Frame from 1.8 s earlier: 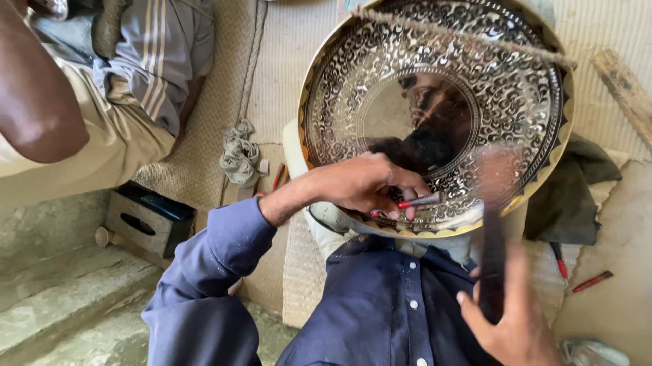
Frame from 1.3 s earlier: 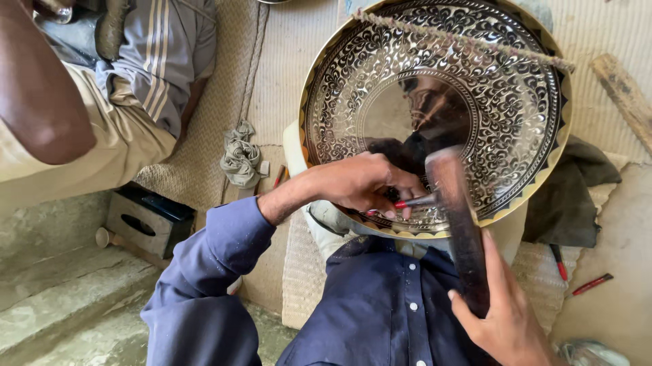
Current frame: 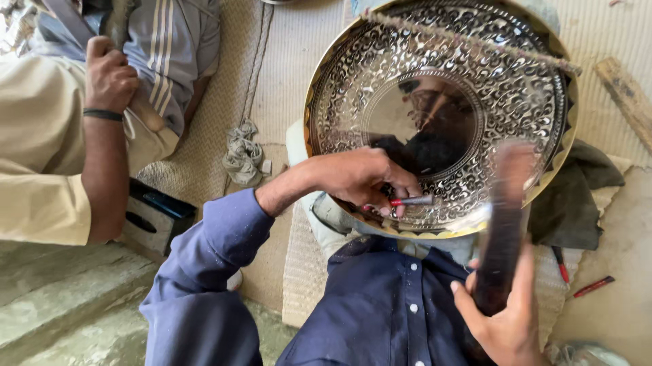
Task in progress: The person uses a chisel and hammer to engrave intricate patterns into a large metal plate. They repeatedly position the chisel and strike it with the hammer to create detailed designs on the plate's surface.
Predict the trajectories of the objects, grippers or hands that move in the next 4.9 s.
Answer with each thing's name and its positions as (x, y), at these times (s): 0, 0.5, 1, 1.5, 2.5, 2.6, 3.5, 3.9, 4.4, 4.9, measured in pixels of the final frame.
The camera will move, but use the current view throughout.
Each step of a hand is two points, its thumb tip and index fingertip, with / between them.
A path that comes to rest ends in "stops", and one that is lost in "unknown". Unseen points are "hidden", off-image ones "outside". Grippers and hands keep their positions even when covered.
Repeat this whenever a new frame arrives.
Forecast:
small chisel with red band: (412, 201) (408, 200) (283, 37) (308, 55) (334, 147) (361, 161) (472, 189) (476, 191) (477, 191) (478, 196)
dark wooden mallet stick: (503, 236) (520, 242) (544, 267) (543, 318) (543, 318) (543, 318) outside outside (627, 167) (593, 189)
large engraved metal plate with gold rim: (436, 116) (436, 116) (436, 116) (435, 110) (424, 127) stops
left hand: (388, 216)/(418, 199) (383, 215)/(417, 200) (292, 47)/(295, 14) (316, 57)/(298, 73) (325, 160)/(338, 138) (355, 172)/(367, 151) (483, 210)/(480, 161) stops
right hand: (453, 288)/(516, 230) (456, 289)/(498, 239) (523, 264)/(543, 253) (611, 187)/outside outside (627, 239)/outside outside (637, 264)/outside (651, 241)/(638, 150) outside/(617, 153)

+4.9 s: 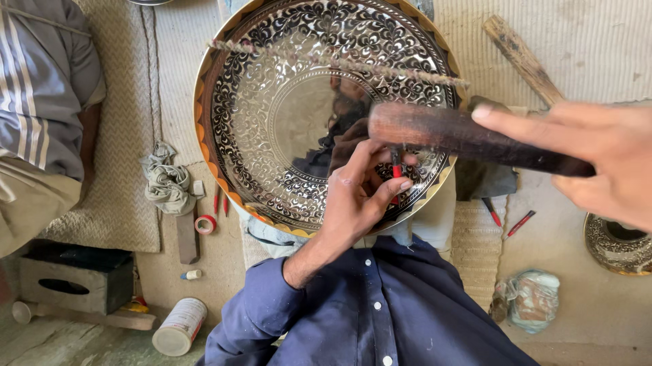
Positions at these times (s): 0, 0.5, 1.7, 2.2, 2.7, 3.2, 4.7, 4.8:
small chisel with red band: (396, 168) (396, 169) (397, 170) (396, 171) (397, 172) (397, 176) (388, 178) (388, 178)
dark wooden mallet stick: (484, 140) (484, 140) (483, 138) (501, 129) (503, 124) (474, 159) (492, 129) (457, 163)
left hand: (406, 183)/(390, 138) (405, 185)/(391, 143) (400, 186)/(393, 144) (399, 190)/(398, 144) (395, 192)/(395, 150) (395, 192)/(398, 151) (391, 198)/(393, 157) (389, 196)/(392, 156)
right hand: (562, 160)/(497, 103) (553, 170)/(492, 105) (539, 181)/(498, 109) (532, 183)/(514, 100) (530, 189)/(505, 110) (536, 194)/(501, 124) (513, 193)/(494, 109) (514, 204)/(481, 135)

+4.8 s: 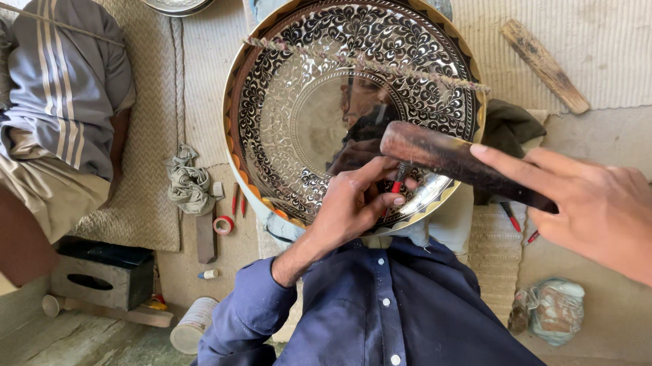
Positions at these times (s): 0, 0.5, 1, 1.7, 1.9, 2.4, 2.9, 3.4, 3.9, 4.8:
small chisel with red band: (399, 180) (398, 183) (395, 184) (395, 187) (394, 187) (393, 188) (394, 187) (391, 186) (390, 185) (385, 187)
dark wooden mallet stick: (472, 166) (478, 165) (484, 155) (484, 167) (472, 176) (477, 175) (487, 174) (482, 172) (496, 171) (459, 190)
left hand: (401, 198)/(404, 157) (398, 200)/(403, 162) (396, 202)/(402, 163) (394, 204)/(400, 164) (391, 204)/(398, 168) (386, 206)/(396, 168) (387, 207)/(400, 169) (384, 207)/(398, 169) (382, 205)/(396, 168) (379, 205)/(394, 169)
right hand: (533, 209)/(498, 137) (530, 214)/(500, 135) (513, 213)/(508, 126) (510, 226)/(502, 134) (513, 231)/(498, 148) (500, 232)/(499, 147) (489, 230)/(502, 139) (486, 228)/(495, 141) (485, 231)/(504, 143) (477, 243)/(482, 165)

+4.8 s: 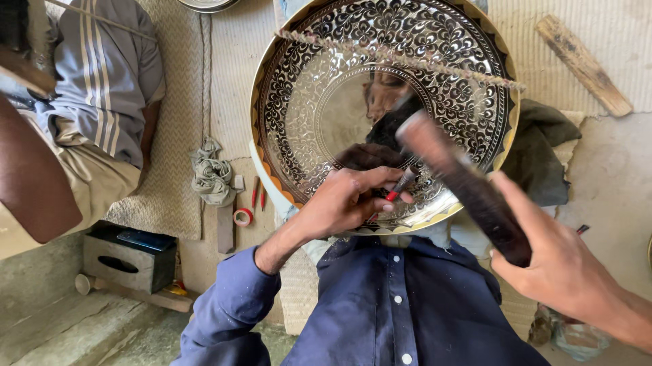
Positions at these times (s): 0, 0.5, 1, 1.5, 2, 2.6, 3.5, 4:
small chisel with red band: (397, 189) (396, 189) (392, 187) (333, 146) (188, 120) (145, 29) hidden hidden
dark wooden mallet stick: (475, 195) (482, 197) (496, 190) (511, 198) (514, 229) (518, 239) stops
large engraved metal plate with gold rim: (384, 112) (384, 112) (384, 112) (384, 112) (384, 112) (309, 132) (374, 117) (450, 107)
twisted rope cord: (399, 59) (399, 59) (399, 59) (399, 59) (399, 59) outside (388, 327) (388, 327)
left hand: (390, 207)/(407, 171) (386, 206)/(407, 173) (383, 206)/(405, 173) (340, 165)/(344, 129) (204, 115)/(199, 95) (179, 29)/outside (271, 174)/(266, 153) (177, 126)/(174, 104)
right hand: (493, 251)/(501, 170) (499, 250)/(507, 164) (498, 248)/(513, 163) (505, 241)/(540, 179) (525, 229)/(521, 198) outside (505, 164)/(505, 126) (639, 31)/outside

